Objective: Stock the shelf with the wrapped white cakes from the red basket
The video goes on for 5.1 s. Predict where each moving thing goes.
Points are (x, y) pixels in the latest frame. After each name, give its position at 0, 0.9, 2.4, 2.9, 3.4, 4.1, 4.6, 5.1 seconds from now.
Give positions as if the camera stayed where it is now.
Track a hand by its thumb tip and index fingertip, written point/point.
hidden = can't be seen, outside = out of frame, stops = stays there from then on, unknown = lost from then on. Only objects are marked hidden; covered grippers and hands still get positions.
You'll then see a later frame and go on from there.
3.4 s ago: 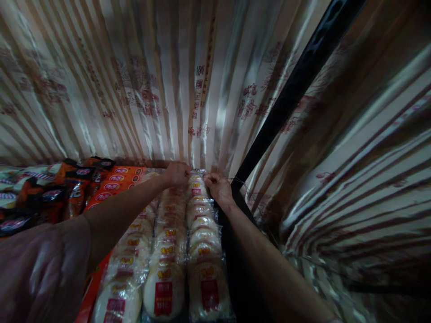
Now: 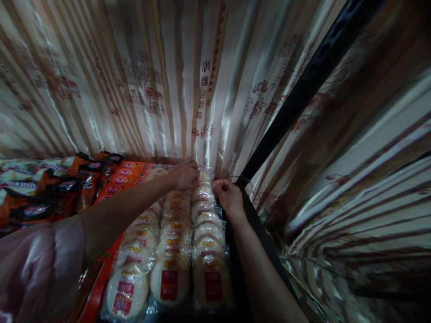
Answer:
right hand: (214, 185)/(213, 186) (213, 193)/(215, 199) (215, 190)/(215, 195) (214, 190)/(215, 195) (218, 201)/(222, 207) (215, 211)/(217, 212) (215, 204)/(217, 208) (215, 203)/(215, 206)

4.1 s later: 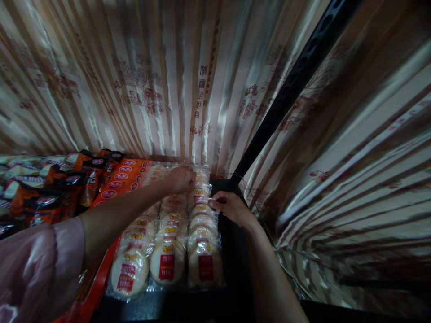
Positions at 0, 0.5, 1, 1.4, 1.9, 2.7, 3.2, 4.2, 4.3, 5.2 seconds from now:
left hand: (191, 183)/(190, 184) (190, 183)/(190, 184) (193, 181)/(193, 183) (198, 193)/(195, 197) (195, 201)/(195, 202) (197, 201)/(195, 202) (194, 202)/(195, 203) (199, 206)/(194, 203) stops
right hand: (210, 203)/(212, 205) (210, 198)/(211, 201) (210, 197)/(210, 199) (209, 197)/(211, 199) (208, 196)/(210, 199) (208, 213)/(213, 217) (209, 210)/(211, 214) (209, 207)/(212, 208) (208, 213)/(215, 215) (208, 222)/(214, 224)

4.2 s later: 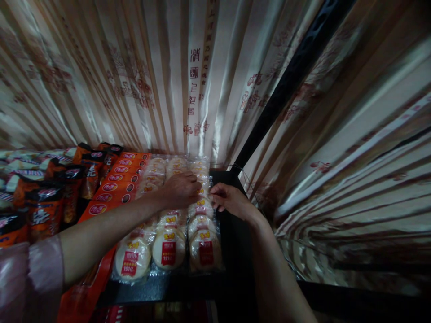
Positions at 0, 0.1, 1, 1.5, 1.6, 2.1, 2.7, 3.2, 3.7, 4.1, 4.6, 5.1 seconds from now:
left hand: (200, 196)/(194, 193) (199, 196)/(195, 193) (197, 196)/(196, 192) (198, 194)/(195, 193) (199, 194)/(195, 193) (198, 201)/(195, 194) (198, 203)/(195, 197) (193, 235)/(191, 234) (191, 240)/(193, 229) (193, 266)/(202, 245) (196, 276)/(207, 253) (192, 274)/(207, 251)
right hand: (209, 197)/(212, 198) (208, 203)/(215, 205) (208, 211)/(214, 213) (211, 208)/(213, 208) (211, 208)/(213, 208) (208, 211)/(215, 213) (209, 216)/(218, 219) (210, 227)/(218, 229) (210, 224)/(216, 225) (210, 220)/(215, 221) (212, 212)/(216, 217) (218, 195)/(217, 199)

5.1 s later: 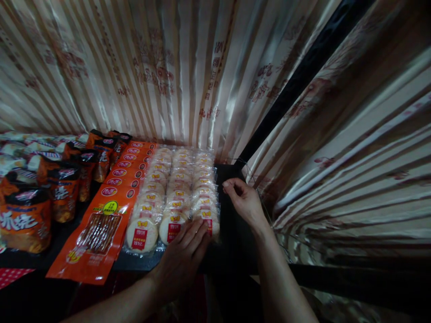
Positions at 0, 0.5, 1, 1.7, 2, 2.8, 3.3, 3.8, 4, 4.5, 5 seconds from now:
left hand: (197, 252)/(211, 234) (204, 251)/(215, 231) (204, 251)/(212, 229) (204, 248)/(210, 225) (205, 248)/(210, 225) (204, 247)/(211, 224) stops
right hand: (224, 184)/(222, 188) (198, 175)/(199, 164) (193, 177)/(196, 168) (186, 169)/(193, 159) (185, 170)/(192, 160) (184, 169)/(191, 159) (186, 165)/(194, 155) (186, 165)/(194, 156) (186, 163)/(194, 154) stops

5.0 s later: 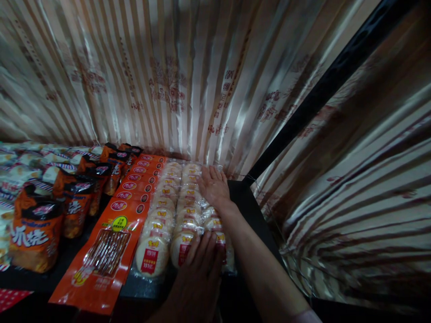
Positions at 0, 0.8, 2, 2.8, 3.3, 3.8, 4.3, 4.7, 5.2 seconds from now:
left hand: (215, 273)/(226, 249) (218, 279)/(225, 252) (201, 279)/(201, 242) (198, 274)/(199, 240) (195, 277)/(197, 242) (156, 280)/(162, 246) (157, 281)/(161, 245) (156, 287)/(160, 249) (142, 276)/(148, 245)
right hand: (198, 177)/(204, 168) (201, 186)/(209, 174) (176, 188)/(186, 176) (174, 181)/(187, 172) (174, 180)/(186, 171) (155, 182)/(166, 170) (152, 183)/(165, 171) (161, 185)/(172, 172) (189, 250)/(196, 224)

